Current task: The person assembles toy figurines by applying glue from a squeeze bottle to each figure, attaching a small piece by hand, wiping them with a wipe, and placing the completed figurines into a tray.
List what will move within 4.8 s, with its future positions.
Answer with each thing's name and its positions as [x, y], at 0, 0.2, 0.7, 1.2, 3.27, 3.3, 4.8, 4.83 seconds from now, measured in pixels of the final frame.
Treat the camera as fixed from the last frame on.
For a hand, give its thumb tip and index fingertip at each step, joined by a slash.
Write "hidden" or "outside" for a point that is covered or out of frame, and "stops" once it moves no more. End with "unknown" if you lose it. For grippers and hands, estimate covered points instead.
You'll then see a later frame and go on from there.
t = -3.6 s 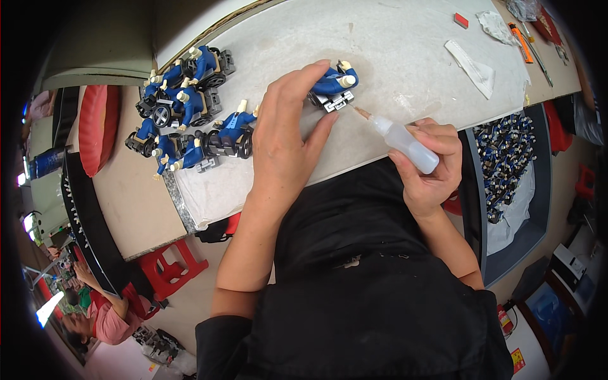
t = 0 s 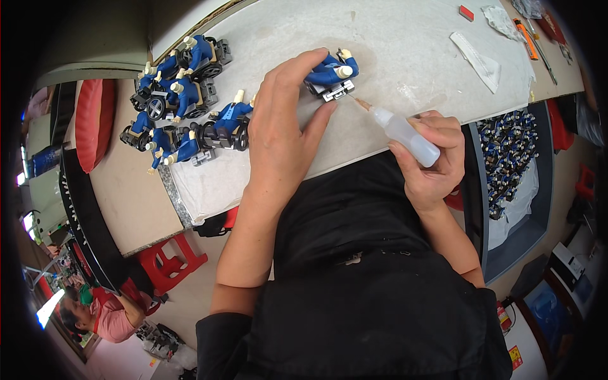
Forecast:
translucent glue squeeze bottle: [408, 137] [409, 133] [399, 29] [364, 18] stops
blue wheelchair toy figurine: [332, 76] [333, 72] [337, 77] [344, 82] [331, 73] [331, 72] [304, 81] [311, 81]
left hand: [330, 103]/[318, 54] [332, 100]/[320, 50] [336, 106]/[320, 59] [346, 110]/[333, 62] [337, 100]/[322, 45] [337, 100]/[322, 45] [305, 102]/[300, 70] [311, 101]/[307, 69]
right hand: [383, 144]/[418, 129] [387, 144]/[420, 126] [397, 47]/[419, 20] outside [371, 95]/[359, 86] [370, 95]/[358, 85] [318, 121]/[320, 116] [327, 119]/[328, 114]

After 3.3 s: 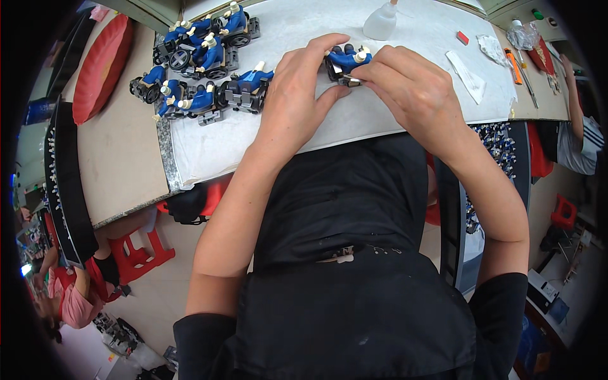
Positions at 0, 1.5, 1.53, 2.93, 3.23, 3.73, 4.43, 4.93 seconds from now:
blue wheelchair toy figurine: [347, 64] [322, 67] [328, 68] [374, 222] [371, 223] [371, 219] [371, 216] [377, 196]
left hand: [345, 90]/[345, 39] [315, 88]/[318, 59] [321, 89]/[324, 59] [359, 246]/[386, 207] [354, 247]/[386, 215] [355, 240]/[381, 208] [365, 223]/[383, 201] [365, 222]/[388, 181]
right hand: [379, 85]/[371, 74] [330, 99]/[334, 94] [339, 99]/[342, 93] [376, 231]/[374, 223] [372, 234]/[376, 225] [373, 226]/[373, 219] [373, 215]/[366, 214] [380, 209]/[386, 195]

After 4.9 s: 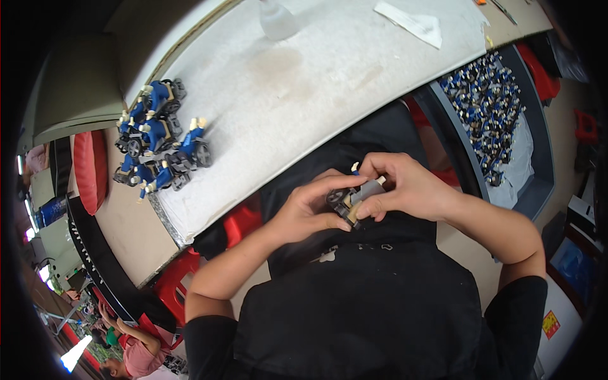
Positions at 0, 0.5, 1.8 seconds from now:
blue wheelchair toy figurine: [355, 198] [358, 178] [333, 199]
left hand: [351, 228]/[363, 177] [353, 210]/[366, 158] [324, 224]/[330, 187]
right hand: [359, 213]/[365, 193] [367, 199]/[369, 164] [347, 223]/[343, 185]

